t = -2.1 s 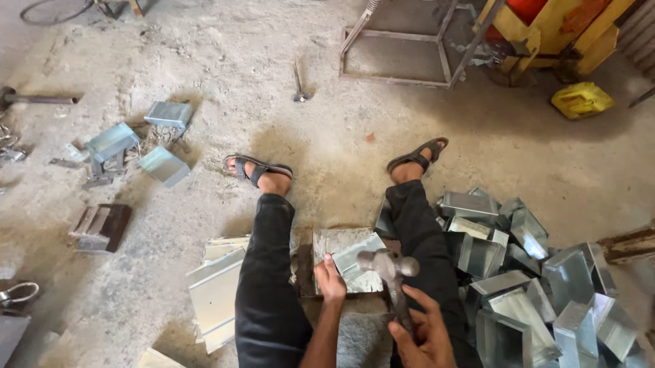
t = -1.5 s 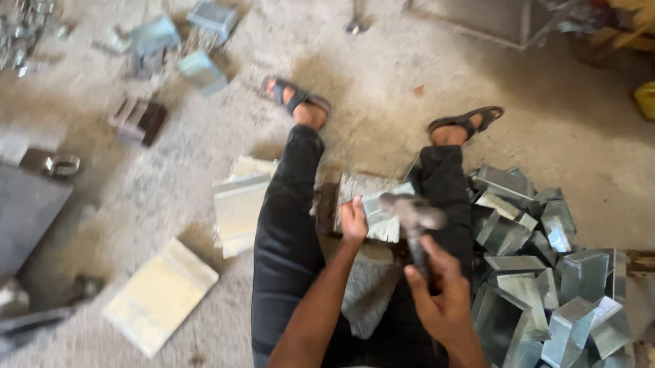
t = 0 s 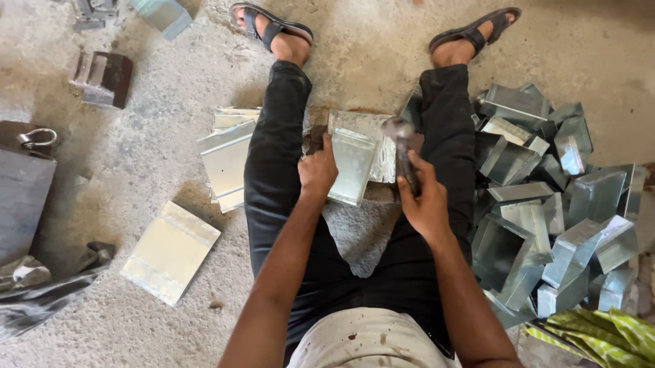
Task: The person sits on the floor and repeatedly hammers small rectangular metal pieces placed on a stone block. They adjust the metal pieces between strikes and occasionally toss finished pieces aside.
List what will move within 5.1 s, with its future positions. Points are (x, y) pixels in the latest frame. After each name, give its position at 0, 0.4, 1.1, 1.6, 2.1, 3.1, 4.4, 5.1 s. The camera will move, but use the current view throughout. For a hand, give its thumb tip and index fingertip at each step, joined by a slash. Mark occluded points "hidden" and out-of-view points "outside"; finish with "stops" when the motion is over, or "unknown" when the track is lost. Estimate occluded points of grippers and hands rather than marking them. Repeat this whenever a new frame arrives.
ball-peen hammer: (403, 151) (404, 179) (404, 182) (407, 189) (424, 193) (424, 193) (398, 171) (418, 141)
folded sheet-metal box: (350, 167) (350, 164) (343, 149) outside stops
folded sheet-metal box: (520, 193) (520, 193) (520, 193) (520, 193) (520, 193) (379, 157) (344, 162) (345, 165)
left hand: (327, 159)/(324, 134) (329, 157)/(324, 138) (324, 153)/(309, 143) (254, 97)/(251, 83) (329, 170)/(335, 167) (323, 168)/(327, 164) (348, 145)/(374, 135) (353, 145)/(374, 136)
right hand: (401, 178)/(413, 152) (394, 194)/(409, 177) (394, 199)/(405, 183) (403, 203)/(411, 187) (533, 213)/(541, 207) (361, 208)/(359, 190) (395, 190)/(409, 159) (415, 169)/(421, 136)

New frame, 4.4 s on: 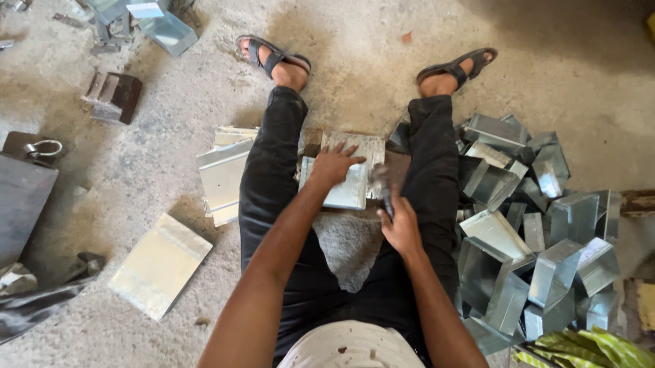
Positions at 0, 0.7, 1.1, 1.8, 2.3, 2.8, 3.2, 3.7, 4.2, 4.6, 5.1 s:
ball-peen hammer: (385, 190) (401, 160) (384, 182) (432, 177) (414, 162) (410, 166) (399, 203) (346, 163) (341, 144) (336, 158) (350, 160)
folded sheet-metal box: (336, 183) (337, 186) (337, 186) (340, 169) (341, 170) (340, 169) (364, 153) (371, 144) stops
left hand: (340, 168)/(364, 160) (345, 168)/(364, 160) (346, 167)/(363, 160) (357, 162)/(357, 159) (357, 163)/(357, 160) (357, 162)/(356, 160) (338, 163)/(335, 147) (344, 163)/(339, 145) stops
right hand: (382, 207)/(395, 179) (398, 185)/(404, 155) (383, 198)/(386, 170) (421, 206)/(442, 180) (412, 186)/(423, 157) (405, 189)/(419, 164) (391, 232)/(404, 199) (351, 191)/(352, 156) (342, 179)/(345, 147) (343, 181)/(341, 148) (353, 186)/(353, 153)

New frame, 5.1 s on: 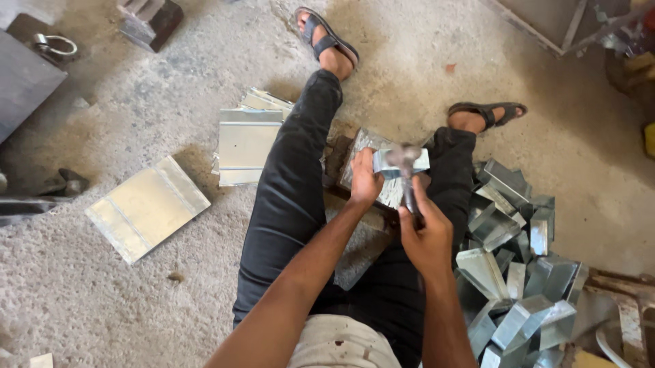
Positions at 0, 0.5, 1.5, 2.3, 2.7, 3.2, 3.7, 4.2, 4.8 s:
ball-peen hammer: (406, 178) (410, 177) (446, 188) (421, 202) (420, 205) (393, 221) (395, 221) (392, 237) (522, 246)
folded sheet-metal box: (400, 160) (397, 160) (359, 179) (358, 179) (357, 182) (353, 170) (354, 173) (351, 179) (400, 163)
left hand: (376, 172)/(377, 155) (372, 172)/(374, 155) (381, 172)/(381, 171) (379, 172)/(379, 170) (381, 171)/(381, 167) (374, 200)/(371, 185) (399, 171)/(379, 173) (394, 164)/(377, 171) (368, 150)/(368, 168)
right hand: (402, 204)/(416, 173) (403, 205)/(418, 176) (432, 211)/(454, 189) (414, 218)/(429, 192) (413, 226)/(431, 206) (385, 233)/(404, 213) (388, 227)/(400, 216) (386, 245)/(398, 227) (469, 267)/(488, 258)

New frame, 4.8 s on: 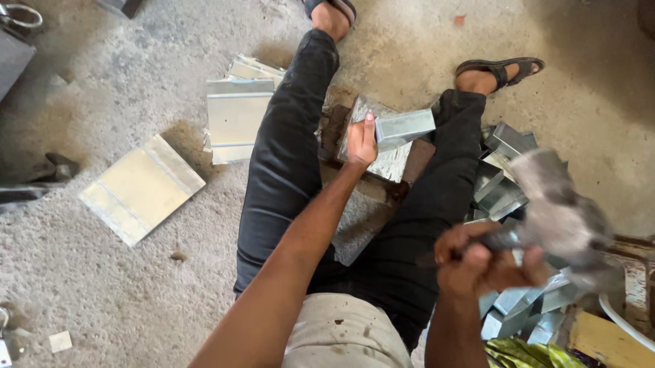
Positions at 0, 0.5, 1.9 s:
ball-peen hammer: (532, 225) (473, 160) (414, 177)
right hand: (472, 246)/(494, 236) (442, 201)/(469, 173) (411, 203)/(423, 175)

